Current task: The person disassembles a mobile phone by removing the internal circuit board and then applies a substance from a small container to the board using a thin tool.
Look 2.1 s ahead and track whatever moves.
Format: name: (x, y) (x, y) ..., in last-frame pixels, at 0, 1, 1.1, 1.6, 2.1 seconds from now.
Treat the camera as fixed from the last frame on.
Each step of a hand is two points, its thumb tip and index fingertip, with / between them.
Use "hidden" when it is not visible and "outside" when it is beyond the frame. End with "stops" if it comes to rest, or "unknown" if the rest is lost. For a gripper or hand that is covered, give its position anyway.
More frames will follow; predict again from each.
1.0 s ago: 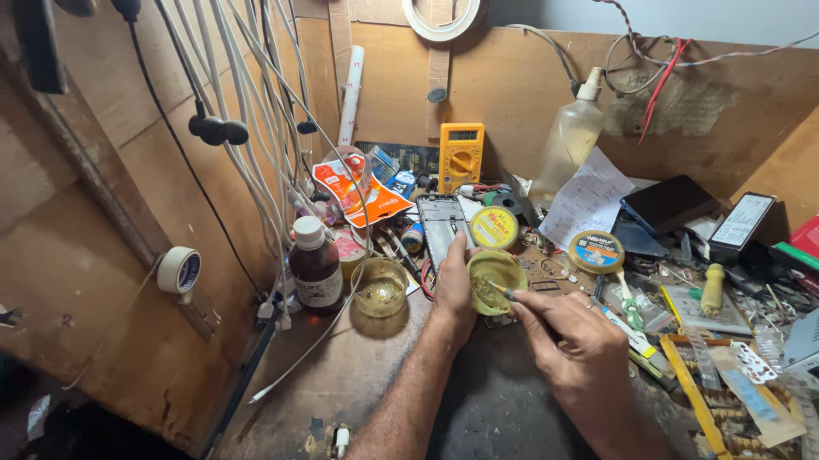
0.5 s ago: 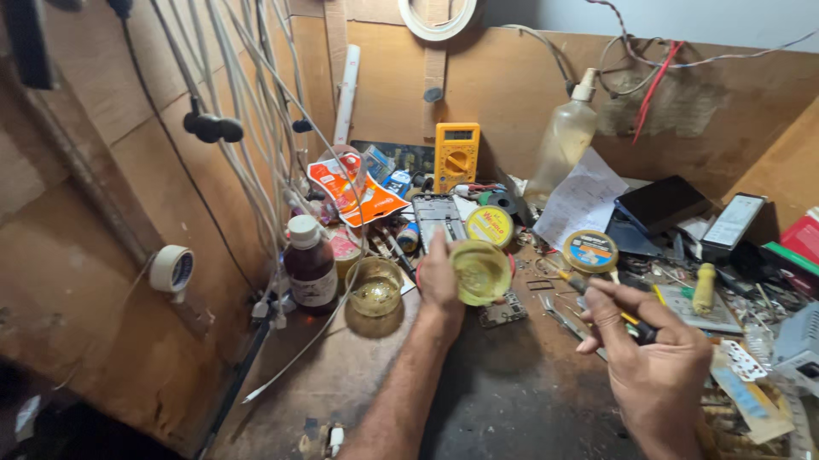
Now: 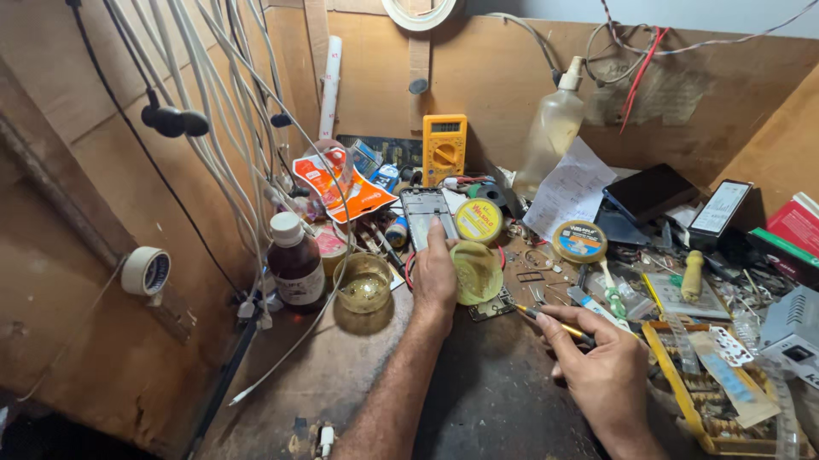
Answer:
right hand: (544, 324)/(544, 310) (557, 319)/(560, 351) (560, 321)/(564, 352) (553, 317)/(564, 347) (546, 326)/(560, 328)

